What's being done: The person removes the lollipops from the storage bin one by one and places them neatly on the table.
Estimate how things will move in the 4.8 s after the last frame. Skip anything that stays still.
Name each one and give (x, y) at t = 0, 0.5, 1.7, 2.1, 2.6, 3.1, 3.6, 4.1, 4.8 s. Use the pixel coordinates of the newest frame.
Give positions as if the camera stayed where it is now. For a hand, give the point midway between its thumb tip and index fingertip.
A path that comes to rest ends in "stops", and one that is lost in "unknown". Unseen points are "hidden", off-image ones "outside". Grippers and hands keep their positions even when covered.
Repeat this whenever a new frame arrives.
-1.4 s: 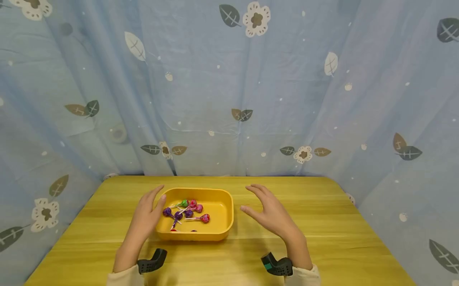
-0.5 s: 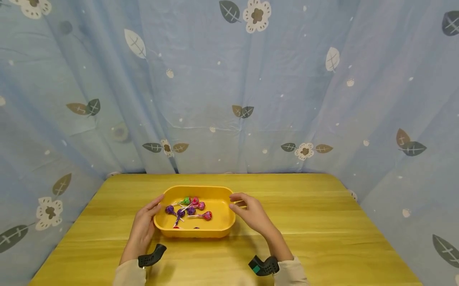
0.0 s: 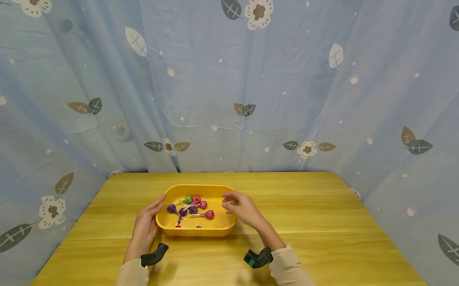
pink lollipop: (208, 214) (208, 214) (205, 217) (206, 218) (209, 211) (218, 208) (230, 204) (242, 196) (259, 194)
right hand: (219, 201) (207, 204) (201, 217) (202, 217) (206, 211) (214, 205) (227, 200) (240, 193) (257, 191)

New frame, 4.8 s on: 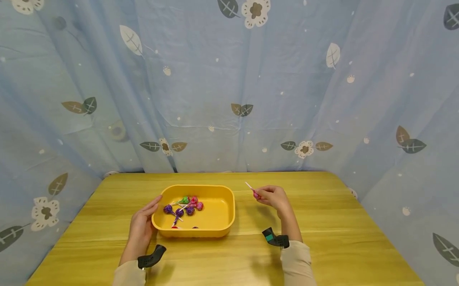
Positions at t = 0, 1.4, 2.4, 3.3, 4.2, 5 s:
pink lollipop: (256, 194) (254, 206) stops
right hand: (254, 191) (252, 203) (252, 203) (253, 197) (223, 191) (200, 196)

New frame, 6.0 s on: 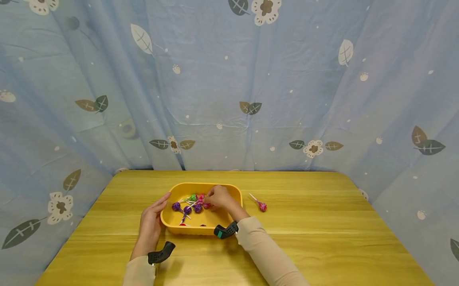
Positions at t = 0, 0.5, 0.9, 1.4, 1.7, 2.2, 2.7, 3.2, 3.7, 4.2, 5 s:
pink lollipop: (206, 205) (206, 205) (207, 206) (211, 204) (215, 206) (220, 206) (226, 203) (238, 197) (253, 193) (271, 197) (273, 202)
right hand: (202, 203) (202, 205) (203, 206) (209, 204) (213, 206) (217, 205) (223, 202) (236, 194) (251, 190) (271, 196) (273, 199)

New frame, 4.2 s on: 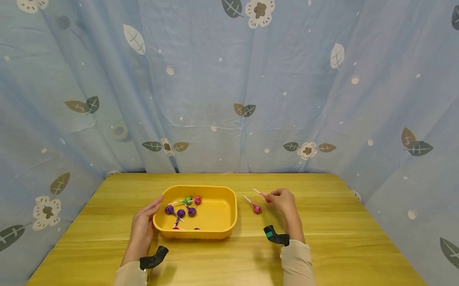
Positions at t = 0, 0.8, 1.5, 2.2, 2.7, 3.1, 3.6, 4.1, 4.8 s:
right hand: (266, 198) (268, 201) (265, 204) (265, 204) (266, 204) (266, 203) (267, 196) (254, 190) (216, 198)

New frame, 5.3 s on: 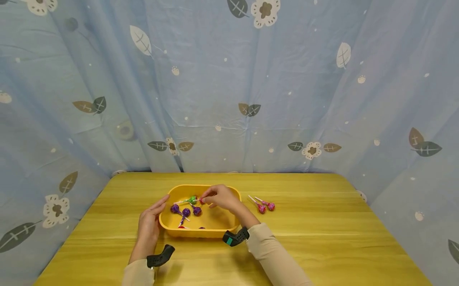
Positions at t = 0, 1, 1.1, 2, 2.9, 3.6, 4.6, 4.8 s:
purple lollipop: (196, 211) (193, 210) (193, 210) (195, 211) (210, 211) (224, 203) (252, 189) (255, 188)
right hand: (199, 201) (189, 212) (189, 212) (189, 210) (204, 211) (220, 201) (249, 187) (253, 186)

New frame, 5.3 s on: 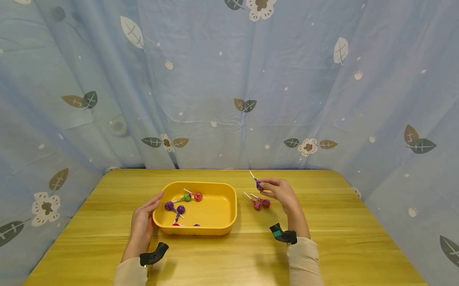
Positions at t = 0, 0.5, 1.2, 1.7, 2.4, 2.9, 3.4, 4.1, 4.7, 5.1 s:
purple lollipop: (259, 185) (266, 188) (271, 194) (272, 199) (273, 201) (271, 203) (271, 203) (271, 203) (271, 203) hidden
right hand: (259, 183) (266, 185) (271, 191) (271, 196) (270, 199) (268, 199) (268, 199) (270, 197) (258, 187) (240, 186)

